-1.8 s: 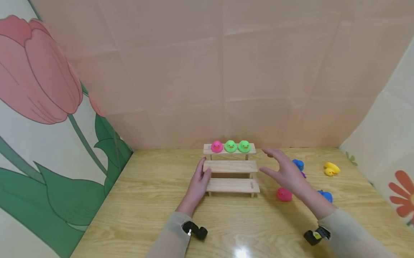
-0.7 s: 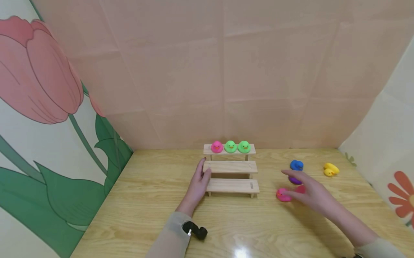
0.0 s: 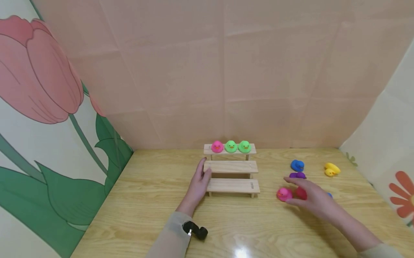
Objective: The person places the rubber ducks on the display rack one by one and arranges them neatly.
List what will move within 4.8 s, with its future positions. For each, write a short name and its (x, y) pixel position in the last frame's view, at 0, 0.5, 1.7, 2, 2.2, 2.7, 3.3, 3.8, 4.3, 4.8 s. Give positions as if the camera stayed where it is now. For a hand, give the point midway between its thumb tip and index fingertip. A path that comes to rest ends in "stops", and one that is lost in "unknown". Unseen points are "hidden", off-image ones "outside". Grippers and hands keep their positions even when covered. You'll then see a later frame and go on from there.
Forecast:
pink rubber duck: (285, 194) (285, 194) (284, 193) (285, 193) (285, 192) (283, 180) (276, 171) (264, 166) (249, 164) (238, 165)
right hand: (292, 190) (290, 191) (290, 195) (290, 194) (290, 191) (289, 178) (283, 171) (272, 168) (256, 166) (245, 167)

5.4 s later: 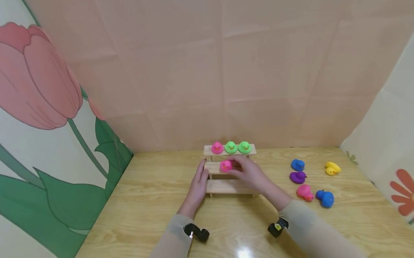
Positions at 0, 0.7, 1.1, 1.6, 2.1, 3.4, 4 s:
pink rubber duck: (226, 166) (220, 166) stops
right hand: (234, 166) (227, 167) (225, 168) (225, 168) (226, 166) (244, 167) (261, 172)

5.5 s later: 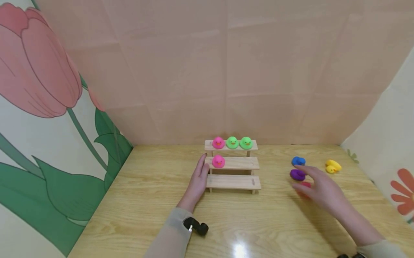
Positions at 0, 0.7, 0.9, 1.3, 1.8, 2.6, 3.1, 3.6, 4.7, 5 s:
pink rubber duck: (305, 188) (305, 188) (305, 188) (305, 188) (305, 188) (305, 187) (306, 183) (304, 175) (289, 167) (282, 166)
right hand: (302, 176) (309, 179) (311, 182) (311, 187) (311, 189) (311, 188) (311, 181) (309, 174) (291, 164) (284, 163)

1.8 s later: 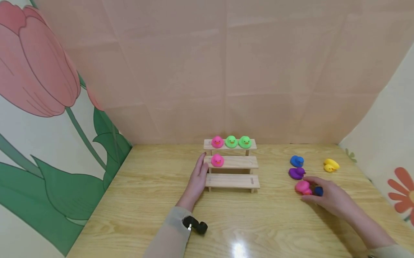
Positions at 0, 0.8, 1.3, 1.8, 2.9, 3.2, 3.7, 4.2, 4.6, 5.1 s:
pink rubber duck: (303, 188) (303, 186) (304, 182) (303, 174) (287, 166) (281, 165) (269, 164) (256, 162) (245, 162) (236, 162)
right hand: (310, 188) (309, 186) (309, 180) (307, 173) (289, 163) (283, 162) (272, 162) (261, 161) (252, 161) (244, 162)

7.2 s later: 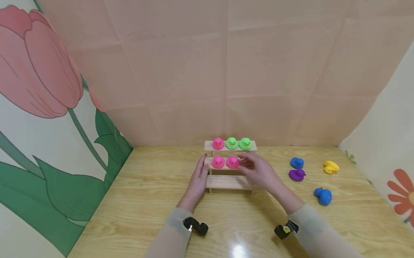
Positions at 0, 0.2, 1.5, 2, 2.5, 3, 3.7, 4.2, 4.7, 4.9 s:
blue rubber duck: (323, 196) (323, 196) (323, 196) (323, 196) (323, 196) (323, 196) (324, 195) (324, 194) (321, 189) (317, 184)
right hand: (245, 162) (250, 162) (297, 170) (311, 175) (322, 181) (327, 187) (328, 191) (326, 191) (323, 186) (320, 181)

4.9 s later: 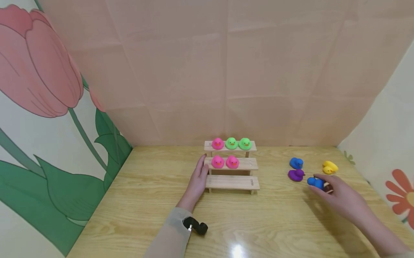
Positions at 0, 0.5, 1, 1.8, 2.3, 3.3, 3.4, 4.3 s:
blue rubber duck: (316, 183) (301, 171) (288, 167) (276, 166) (270, 163) (261, 160) (259, 160) (248, 162)
right hand: (319, 181) (306, 173) (292, 167) (278, 165) (273, 162) (266, 160) (265, 160) (255, 161)

